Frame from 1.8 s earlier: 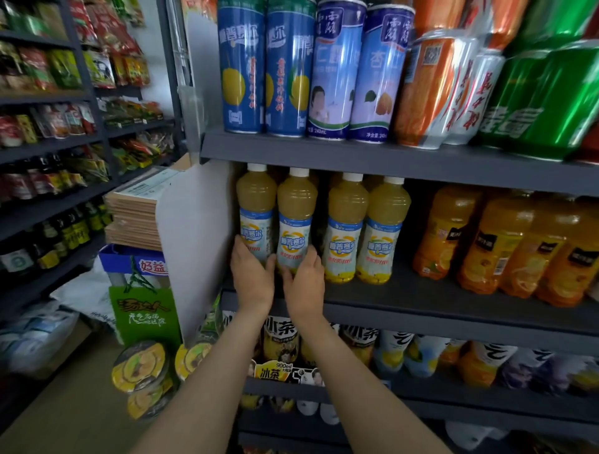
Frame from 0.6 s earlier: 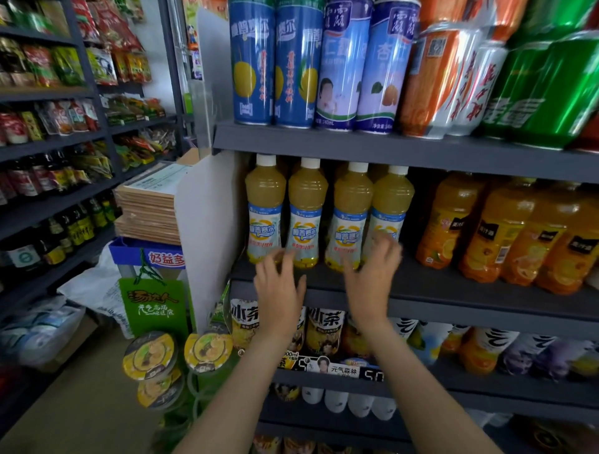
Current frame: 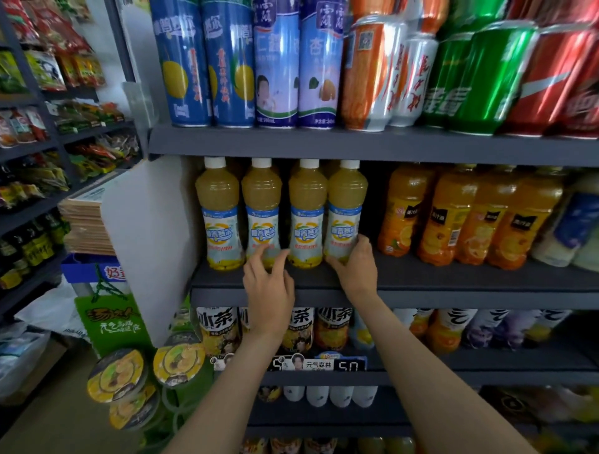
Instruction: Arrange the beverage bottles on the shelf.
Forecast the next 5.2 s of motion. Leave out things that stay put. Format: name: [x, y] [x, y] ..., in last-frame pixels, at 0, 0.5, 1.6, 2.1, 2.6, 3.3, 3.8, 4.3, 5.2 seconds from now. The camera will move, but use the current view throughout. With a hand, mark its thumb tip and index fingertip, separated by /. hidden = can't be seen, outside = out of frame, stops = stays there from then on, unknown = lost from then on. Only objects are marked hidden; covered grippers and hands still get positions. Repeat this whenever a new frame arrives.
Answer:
orange juice bottle with black label: [402, 212] [402, 212] [389, 218] [384, 222] [382, 223] [386, 219] stops
orange juice bottle with black label: [447, 216] [447, 216] [469, 213] [441, 208] [455, 191] [455, 191] [455, 191] [455, 191] hidden
orange juice bottle with black label: hidden hidden [453, 199] [453, 199] [444, 199] [437, 198] [435, 199] [439, 205] [449, 205]
left hand: [281, 274]/[284, 253] [396, 255]/[390, 233] [402, 253]/[376, 234] [397, 257]/[368, 230] [396, 260]/[363, 230] [398, 250]/[369, 233] [396, 247]/[368, 228] stops
right hand: [328, 256]/[352, 239] [437, 244]/[453, 230] [431, 248]/[455, 235] [396, 244]/[405, 225] [387, 241]/[395, 225] [400, 226]/[421, 212] [401, 228]/[421, 216] [412, 236]/[423, 219] [458, 233]/[482, 222]

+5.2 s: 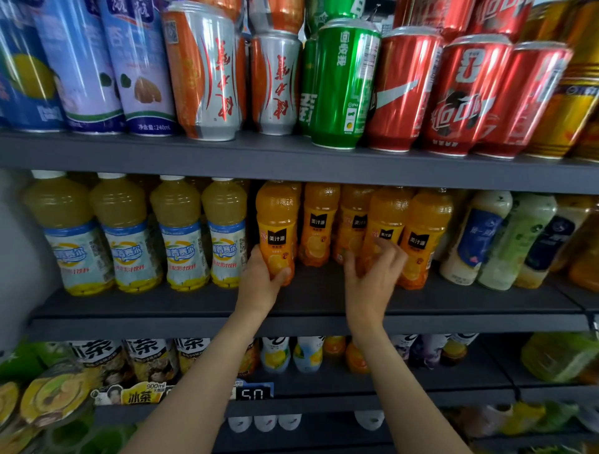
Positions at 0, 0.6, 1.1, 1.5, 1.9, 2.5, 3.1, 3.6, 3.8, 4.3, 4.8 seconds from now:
orange juice bottle with black label: [384, 232] [375, 236] [328, 231] [339, 239] [324, 234] stops
orange juice bottle with black label: [422, 239] [422, 239] [422, 239] [422, 239] [422, 239] [422, 239] [422, 239] [422, 239] [422, 239] [407, 240] [361, 236]
left hand: [289, 267]/[269, 243] [289, 275]/[262, 248] [288, 277]/[264, 250] [289, 276]/[262, 249] [288, 277]/[262, 249] [292, 272]/[263, 250] [293, 272]/[266, 249] [294, 271]/[263, 247] [296, 275]/[271, 251] [327, 269]/[298, 241] [329, 295]/[299, 259]
right hand: [349, 253]/[374, 240] [358, 268]/[391, 255] [310, 267]/[351, 246] [315, 274]/[352, 253] [305, 275]/[336, 249] [300, 268]/[333, 249] [339, 254]/[357, 246] [346, 255]/[370, 242] [353, 249]/[368, 232] [389, 266]/[414, 247] [349, 270]/[372, 243]

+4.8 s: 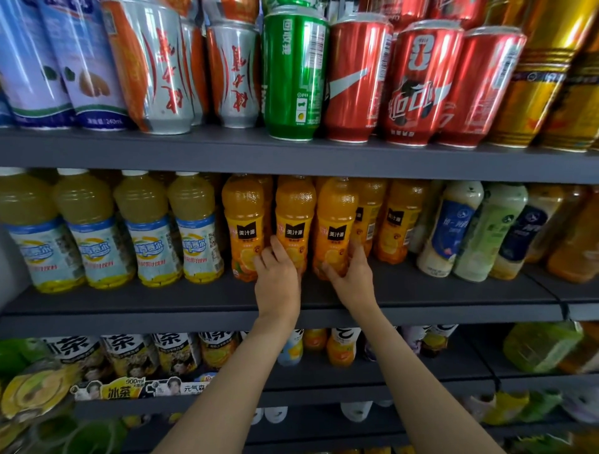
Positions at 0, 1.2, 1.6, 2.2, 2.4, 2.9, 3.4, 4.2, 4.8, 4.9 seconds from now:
orange juice bottle with black label: [400, 221] [400, 221] [400, 221] [400, 221] [400, 221] [400, 221] [404, 217] [375, 227] stops
left hand: [303, 289]/[272, 253] [263, 259]/[230, 246] [268, 251]/[229, 238] [268, 262]/[231, 236] [266, 263]/[231, 238] [314, 260]/[292, 241] [303, 261]/[291, 250] [342, 263]/[310, 242] [344, 262]/[312, 242] [362, 258]/[329, 243]
right hand: [322, 264]/[346, 236] [361, 242]/[381, 228] [358, 243]/[377, 229] [348, 248]/[352, 244] [325, 259]/[346, 243] [384, 249]/[416, 235] [383, 245]/[413, 236] [362, 265]/[377, 232] [351, 270]/[379, 245] [352, 268]/[380, 250]

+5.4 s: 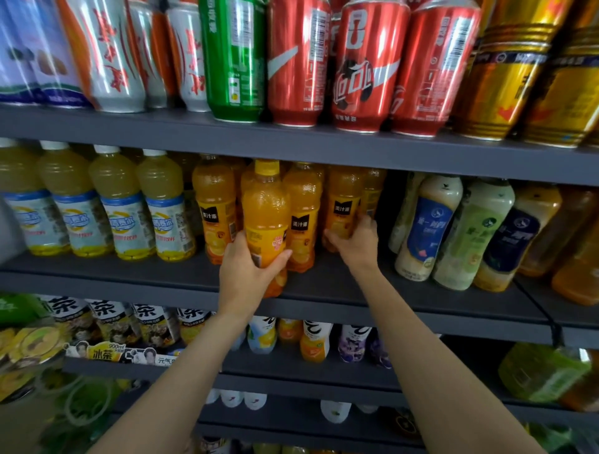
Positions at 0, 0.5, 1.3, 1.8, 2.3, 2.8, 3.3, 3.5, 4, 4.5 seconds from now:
orange juice bottle with black label: [343, 208] [376, 216] [387, 226] [387, 226] [387, 226] [387, 226] [387, 226] [387, 226] [387, 226] [386, 221]
right hand: [323, 233]/[354, 215] [355, 244]/[386, 236] [325, 218]/[336, 206] [330, 223]/[339, 221] [323, 227]/[341, 213] [325, 222]/[334, 212] [326, 216]/[323, 209] [318, 215]/[325, 194] [317, 219]/[324, 197] [346, 225]/[364, 211]

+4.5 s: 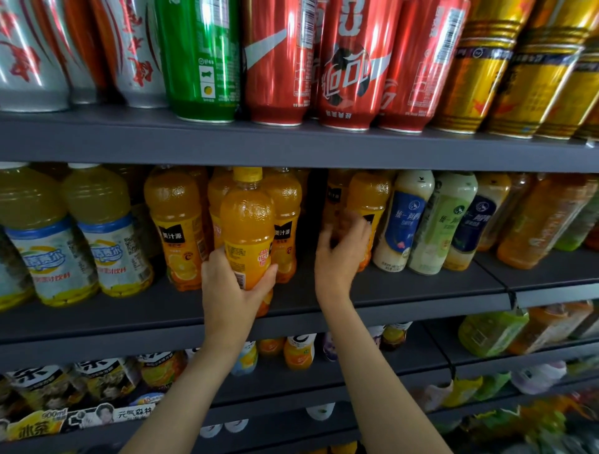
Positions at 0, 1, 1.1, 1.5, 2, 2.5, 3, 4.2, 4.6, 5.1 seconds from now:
orange juice bottle with black label: [366, 218] [311, 205] [311, 204] [310, 200] [308, 201] [308, 201] hidden hidden hidden hidden
orange juice bottle with black label: [248, 240] [247, 238] [247, 238] [246, 238] [247, 237] [248, 238] [251, 237] [326, 231] [320, 224] [321, 223]
orange juice bottle with black label: [336, 199] [336, 199] [336, 199] [336, 199] [342, 200] [331, 213] [317, 210] [311, 183] hidden hidden
left hand: [277, 265]/[238, 248] [282, 264]/[237, 242] [285, 263]/[236, 243] [276, 265]/[237, 245] [278, 265]/[237, 244] [277, 264]/[237, 245] [276, 263]/[238, 244] [347, 260]/[308, 237] [295, 270]/[259, 244] [293, 261]/[253, 245]
right hand: [329, 227]/[345, 210] [300, 235]/[323, 219] [298, 232]/[321, 219] [300, 229]/[322, 216] [325, 224]/[359, 213] [320, 245]/[336, 232] [302, 246]/[325, 232] [320, 284]/[323, 257] [308, 268]/[331, 240] [305, 263]/[330, 239]

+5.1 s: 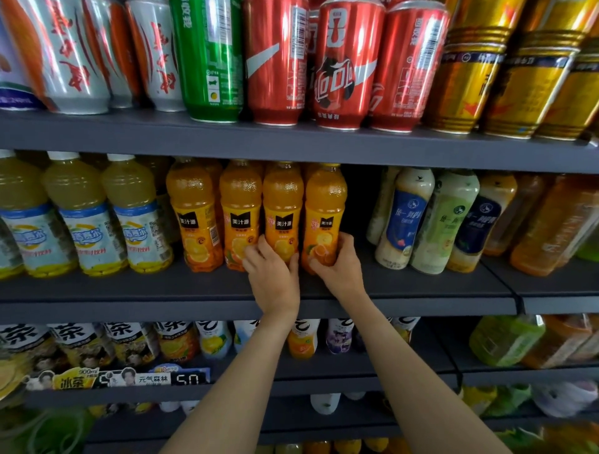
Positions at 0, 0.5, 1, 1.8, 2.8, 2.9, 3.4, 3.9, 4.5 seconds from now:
orange juice bottle with black label: [196, 215] [196, 215] [196, 215] [196, 215] [201, 213] [202, 213] [212, 210] [209, 221] [209, 221]
left hand: [295, 252]/[259, 235] [295, 254]/[260, 235] [293, 251]/[259, 234] [299, 252]/[263, 236] [213, 256]/[178, 235] [212, 256]/[179, 235] [214, 257]/[182, 234] [222, 280]/[206, 250] [496, 288]/[488, 260]
right hand: [306, 254]/[333, 234] [301, 257]/[336, 233] [303, 257]/[332, 241] [309, 255]/[336, 243] [227, 253]/[264, 237] [229, 253]/[262, 240] [233, 252]/[267, 237] [268, 278]/[289, 260] [587, 289]/outside

